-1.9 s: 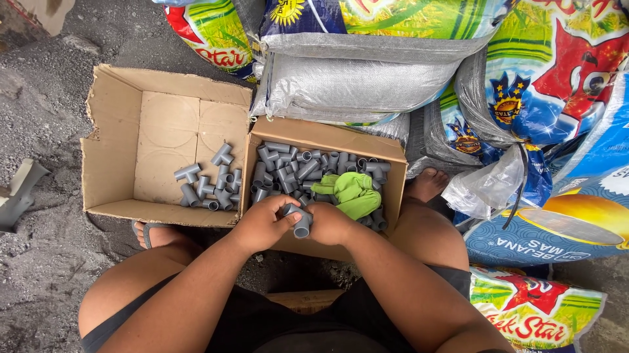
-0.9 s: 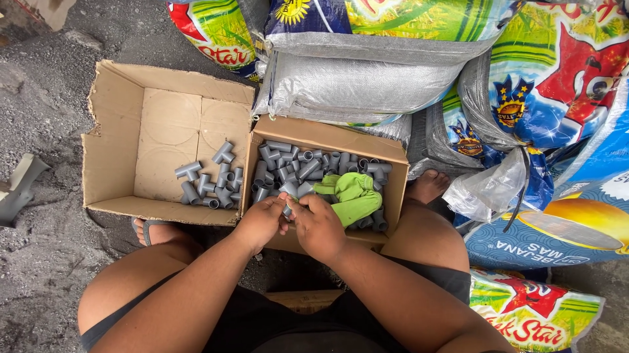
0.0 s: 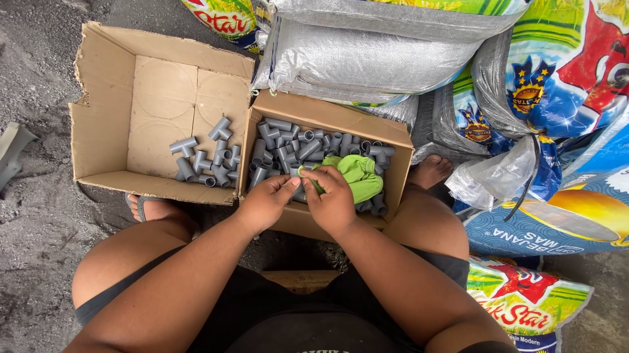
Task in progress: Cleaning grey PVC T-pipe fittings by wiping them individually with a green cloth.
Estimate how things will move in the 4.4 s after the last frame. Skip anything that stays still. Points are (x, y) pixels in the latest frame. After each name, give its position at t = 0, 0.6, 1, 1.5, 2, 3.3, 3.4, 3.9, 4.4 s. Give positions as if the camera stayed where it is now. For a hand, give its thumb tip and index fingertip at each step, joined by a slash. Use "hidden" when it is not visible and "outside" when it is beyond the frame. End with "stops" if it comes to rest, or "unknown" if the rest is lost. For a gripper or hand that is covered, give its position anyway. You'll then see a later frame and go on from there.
grey PVC T-fitting: (297, 175) (284, 186) (282, 182) (283, 181) (286, 181) (289, 178) (289, 177) (286, 168) (290, 170)
left hand: (297, 176)/(298, 180) (298, 180)/(293, 188) (294, 176)/(288, 195) (296, 173)/(291, 194) (298, 180)/(289, 177) (291, 182)/(294, 164) (291, 182)/(292, 164) (285, 174)/(284, 152) (286, 177)/(288, 158)
right hand: (308, 179)/(302, 169) (302, 187)/(294, 179) (305, 183)/(297, 172) (298, 189)/(293, 182) (305, 180)/(300, 170) (304, 174)/(299, 160) (303, 175)/(298, 157) (291, 188)/(293, 157) (290, 186)/(296, 154)

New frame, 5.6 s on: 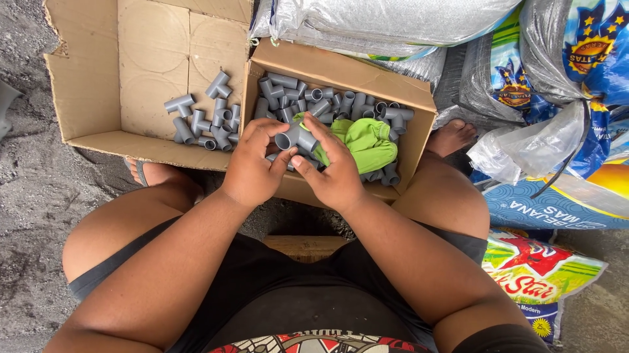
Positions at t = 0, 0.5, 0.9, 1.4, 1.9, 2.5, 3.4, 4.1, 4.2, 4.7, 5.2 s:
green cloth: (366, 143) (367, 143) (368, 140) (362, 143) (365, 143) (360, 144) (308, 161) (348, 174) (351, 172) (345, 181) (357, 178)
grey PVC T-fitting: (295, 137) (290, 132) (290, 138) (283, 143) (293, 141) (299, 131) (296, 135) (280, 178) (282, 179) (283, 175) (302, 158)
left hand: (292, 147)/(287, 126) (292, 142)/(272, 134) (298, 144)/(282, 140) (289, 143)/(279, 147) (294, 144)/(283, 138) (285, 136)/(278, 141) (290, 146)/(285, 151) (271, 170)/(271, 178) (277, 173)/(274, 178) (279, 181)/(279, 166) (282, 183)/(283, 161)
right hand: (293, 161)/(305, 118) (308, 155)/(318, 120) (314, 139)/(311, 130) (305, 144)/(298, 136) (318, 135)/(311, 126) (297, 159)/(293, 155) (317, 137)/(313, 129) (288, 186)/(280, 171) (295, 182)/(290, 167) (304, 184)/(295, 170) (301, 187)/(285, 173)

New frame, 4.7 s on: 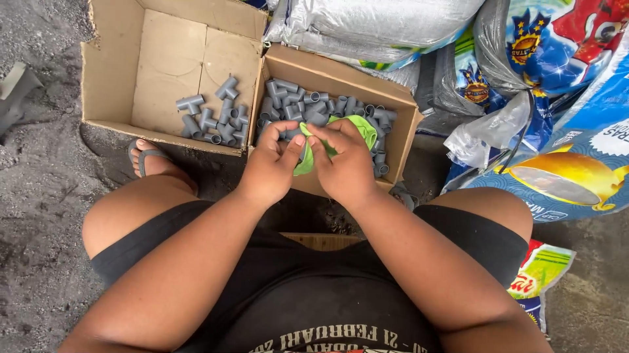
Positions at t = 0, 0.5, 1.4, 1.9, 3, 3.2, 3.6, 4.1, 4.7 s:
green cloth: (352, 132) (361, 130) (328, 92) (323, 84) (317, 110) (330, 98) (329, 114) (338, 112) (325, 108)
grey PVC T-fitting: (296, 137) (310, 122) (303, 90) (301, 106) (302, 91) (307, 87) (307, 102) (318, 99) (311, 94)
left hand: (293, 139)/(292, 132) (297, 139)/(296, 125) (315, 77)/(301, 57) (310, 79)/(298, 63) (305, 94)/(287, 61) (314, 96)/(295, 68) (312, 113)/(302, 95) (316, 101)/(309, 92) (311, 96)/(304, 85)
right hand: (316, 137)/(310, 123) (314, 140)/(303, 124) (338, 64)/(330, 49) (332, 63)/(325, 48) (326, 87)/(322, 72) (329, 82)/(326, 70) (329, 98)/(331, 87) (350, 84)/(350, 73) (328, 94)/(326, 72)

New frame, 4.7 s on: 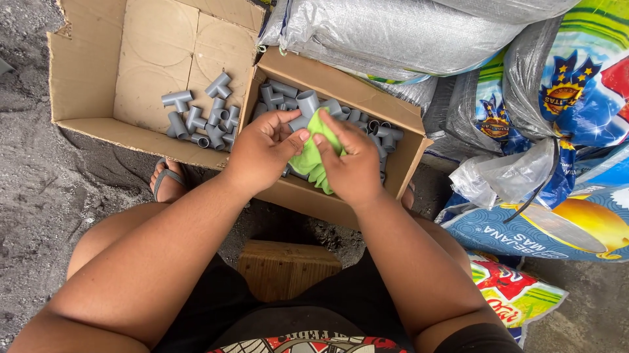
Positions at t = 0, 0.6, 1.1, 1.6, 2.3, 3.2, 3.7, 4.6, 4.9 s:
green cloth: (314, 153) (330, 145) (316, 155) (320, 152) (300, 161) (339, 155) (392, 170) (379, 167) (369, 167)
grey PVC T-fitting: (309, 109) (313, 119) (290, 140) (308, 128) (284, 142) (204, 119) stops
left hand: (301, 133)/(296, 115) (310, 139)/(301, 115) (301, 140)/(308, 133) (298, 123)/(301, 115) (239, 106)/(256, 115) (298, 143)/(294, 131) (311, 145)/(308, 125) (306, 144)/(326, 121) (327, 123)/(335, 92)
right hand: (320, 136)/(320, 113) (334, 130)/(345, 98) (312, 145)/(306, 133) (333, 124)/(329, 116) (296, 133)/(299, 136) (358, 127)/(358, 109) (432, 151)/(430, 132) (411, 153)/(416, 131) (383, 144)/(385, 118)

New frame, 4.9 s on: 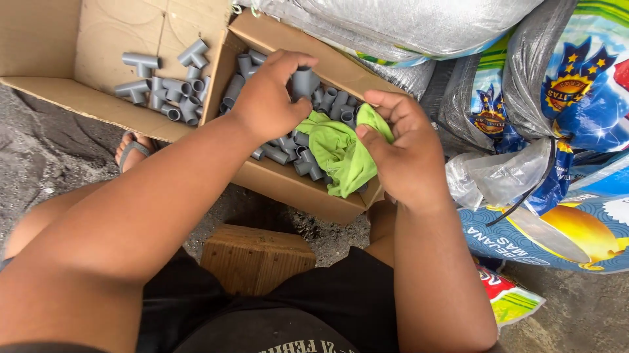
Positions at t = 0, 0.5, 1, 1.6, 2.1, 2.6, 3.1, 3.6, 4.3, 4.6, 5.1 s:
green cloth: (344, 152) (312, 155) (313, 134) (290, 138) (295, 130) (293, 121) (297, 119) (293, 121) (286, 132) stops
grey PVC T-fitting: (304, 83) (273, 101) (298, 92) (293, 85) (284, 84) (287, 85) (275, 85) (281, 90) (273, 87) stops
left hand: (303, 100)/(314, 64) (279, 116)/(251, 93) (299, 98)/(285, 89) (287, 116)/(278, 92) (280, 112)/(272, 89) (264, 87)/(275, 81) (282, 114)/(289, 87) (277, 110)/(282, 81) (263, 100)/(275, 71) (264, 106)/(278, 80) (275, 98)/(281, 69)
right hand: (361, 127)/(366, 97) (312, 121)/(313, 90) (324, 90)/(325, 78) (300, 107)/(296, 93) (313, 92)/(312, 80) (305, 86)/(305, 74) (292, 99)/(288, 85) (311, 93)/(305, 78) (297, 102)/(291, 91) (288, 102)/(287, 95) (294, 97)/(288, 86)

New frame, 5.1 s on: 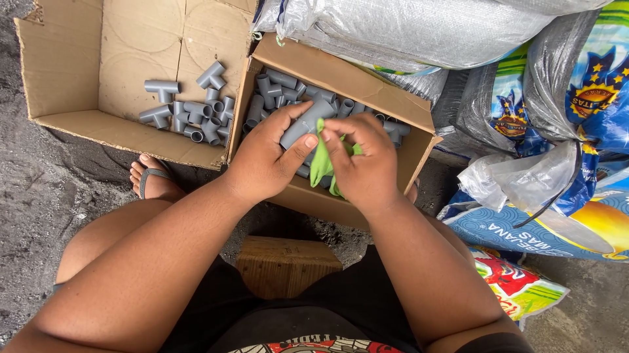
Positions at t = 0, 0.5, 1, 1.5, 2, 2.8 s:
green cloth: (322, 160) (331, 155) (320, 165) (320, 160) (355, 148) (352, 148)
grey PVC T-fitting: (308, 123) (309, 134) (302, 141) (302, 140) (289, 127) (284, 124)
left hand: (313, 132)/(315, 102) (328, 151)/(319, 109) (323, 152)/(318, 122) (317, 145)/(317, 117) (306, 131)/(301, 109) (305, 134)/(296, 103)
right hand: (330, 129)/(325, 120) (339, 121)/(336, 115) (323, 131)/(321, 124) (325, 128)/(323, 118) (288, 163)/(302, 102) (278, 175)/(294, 108)

